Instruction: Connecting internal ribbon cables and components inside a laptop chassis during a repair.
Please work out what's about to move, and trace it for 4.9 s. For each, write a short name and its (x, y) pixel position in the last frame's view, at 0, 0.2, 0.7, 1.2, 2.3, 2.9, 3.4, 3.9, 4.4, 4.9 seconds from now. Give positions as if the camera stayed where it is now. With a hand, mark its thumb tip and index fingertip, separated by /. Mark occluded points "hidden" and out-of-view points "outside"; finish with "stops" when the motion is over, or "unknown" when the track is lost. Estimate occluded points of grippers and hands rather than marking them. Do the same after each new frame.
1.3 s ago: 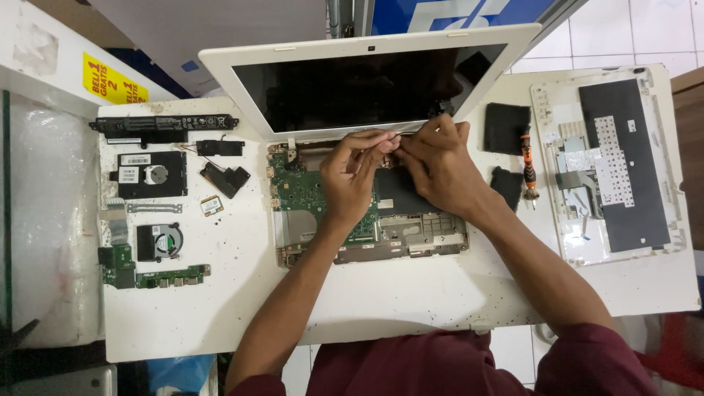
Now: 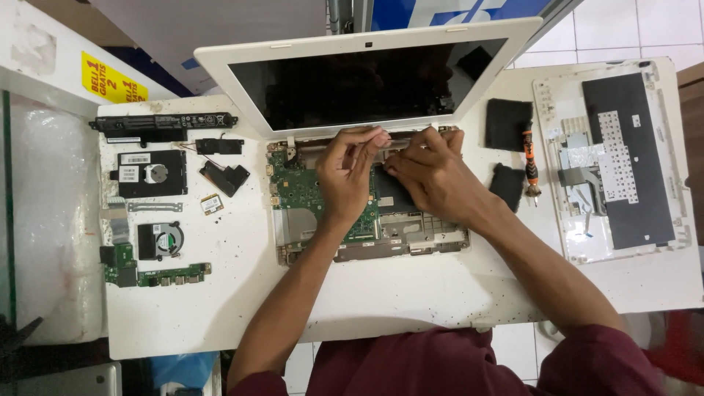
thin black antenna wire: (398, 133) (399, 133) (400, 132) (403, 130) (402, 129) (385, 129) (378, 126) (357, 134) (352, 129) (350, 131)
left hand: (380, 138)/(381, 130) (378, 137)/(377, 127) (379, 135)/(377, 126) (378, 134)/(377, 124) (373, 128)/(373, 115) (371, 128)/(368, 115) (364, 127)/(359, 119) (340, 135)/(344, 131) (330, 134)/(338, 127) (326, 132)/(336, 122)
right hand: (389, 169)/(388, 165) (388, 167)/(386, 160) (402, 165)/(399, 161) (454, 178)/(459, 170) (416, 142)/(419, 142) (379, 147)/(380, 145) (372, 146)/(362, 148) (335, 170)/(333, 174) (341, 159)/(327, 161) (365, 164)/(348, 165)

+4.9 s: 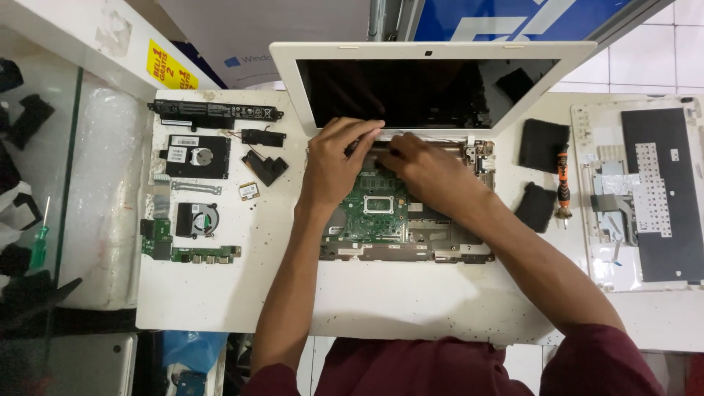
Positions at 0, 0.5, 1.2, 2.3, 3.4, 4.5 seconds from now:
thin black antenna wire: (398, 131) (402, 130) (410, 133) (423, 138) (423, 143) (410, 143)
small black foam piece: hidden hidden hidden (424, 203) (469, 206) (470, 272)
left hand: (375, 130)/(387, 121) (374, 133)/(387, 125) (396, 141)/(404, 134) (405, 139)/(411, 132) (407, 138)/(413, 131) (392, 138)/(394, 135)
right hand: (404, 166)/(387, 166) (391, 159)/(373, 153) (427, 157)/(427, 157) (427, 204)/(421, 201) (459, 197)/(463, 200) (459, 282)/(484, 286)

